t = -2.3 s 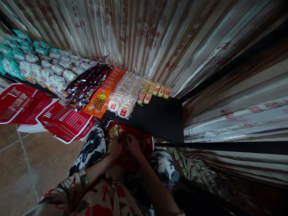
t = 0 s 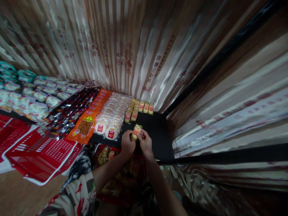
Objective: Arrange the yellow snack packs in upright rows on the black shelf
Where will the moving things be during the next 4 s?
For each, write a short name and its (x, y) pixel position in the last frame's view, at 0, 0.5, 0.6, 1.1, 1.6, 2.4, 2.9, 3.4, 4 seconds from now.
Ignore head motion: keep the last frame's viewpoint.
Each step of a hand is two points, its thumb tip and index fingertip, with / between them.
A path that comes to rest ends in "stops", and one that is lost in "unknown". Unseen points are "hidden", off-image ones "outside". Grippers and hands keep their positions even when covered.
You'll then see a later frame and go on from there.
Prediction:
yellow snack pack with red label: (136, 131) (135, 118) stops
yellow snack pack with red label: hidden hidden hidden hidden hidden hidden hidden (111, 153) (118, 156)
left hand: (132, 138)/(133, 133) (133, 131)/(133, 121) (132, 130)/(133, 121) (132, 130)/(134, 122) (132, 135)/(134, 126) (113, 165)/(115, 162) unknown
right hand: (137, 133)/(138, 129) (136, 120)/(137, 117) (136, 120)/(137, 117) (135, 122)/(137, 117) (138, 124)/(140, 120) (119, 163)/(115, 158) (112, 154)/(111, 154) (113, 155)/(115, 149) (119, 164)/(121, 155)

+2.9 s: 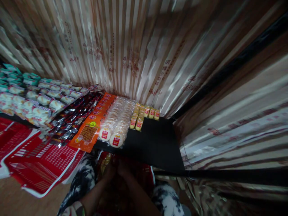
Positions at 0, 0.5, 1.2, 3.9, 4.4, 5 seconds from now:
yellow snack pack with red label: hidden (115, 162) (124, 167) (132, 127) stops
right hand: (115, 162)/(114, 163) (117, 165)/(119, 157) (126, 177)/(126, 166) (135, 134)/(135, 128) (140, 167)/(135, 158) (123, 181)/(120, 175)

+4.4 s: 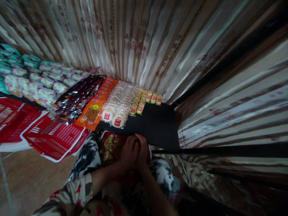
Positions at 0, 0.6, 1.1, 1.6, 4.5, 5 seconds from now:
yellow snack pack with red label: hidden hidden (123, 152) (122, 147) (149, 100) (148, 99)
left hand: (136, 143)/(139, 139) (120, 153)/(122, 151) (122, 151)/(121, 147) unknown
right hand: (139, 143)/(135, 136) (124, 155)/(122, 150) (127, 153)/(122, 148) (126, 151)/(125, 144) (152, 103)/(151, 99) (153, 106)/(152, 101)

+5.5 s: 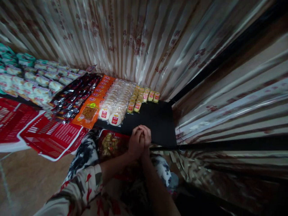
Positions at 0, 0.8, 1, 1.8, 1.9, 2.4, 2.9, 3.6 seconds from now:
yellow snack pack with red label: hidden hidden hidden (148, 128) (150, 123) (150, 105) (147, 99) (147, 99)
left hand: (141, 136)/(145, 130) (116, 153)/(118, 150) unknown
right hand: (142, 133)/(138, 128) (120, 155)/(120, 150) (121, 154)/(120, 152) (147, 131)/(147, 127) (149, 125)/(150, 122) (149, 108)/(150, 107) (149, 101)/(149, 100) (148, 101)/(149, 98)

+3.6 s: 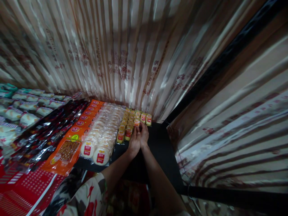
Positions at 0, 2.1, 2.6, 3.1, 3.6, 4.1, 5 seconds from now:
yellow snack pack with red label: hidden hidden hidden (108, 187) (114, 191) (143, 155) (145, 121)
left hand: (138, 133)/(137, 127) outside unknown
right hand: (138, 127)/(139, 122) (122, 199)/(119, 193) (111, 188)/(107, 187) (112, 193)/(110, 182) (117, 208)/(118, 189) (146, 165)/(146, 156) (147, 124)/(147, 121)

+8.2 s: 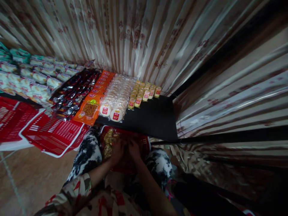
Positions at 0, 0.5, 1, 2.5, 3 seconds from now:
yellow snack pack with red label: hidden (132, 144) (142, 143) (162, 97) (161, 94)
left hand: (123, 143)/(125, 142) (126, 154)/(131, 150) (132, 141)/(136, 143) (159, 107)/(163, 99) (159, 104)/(161, 97)

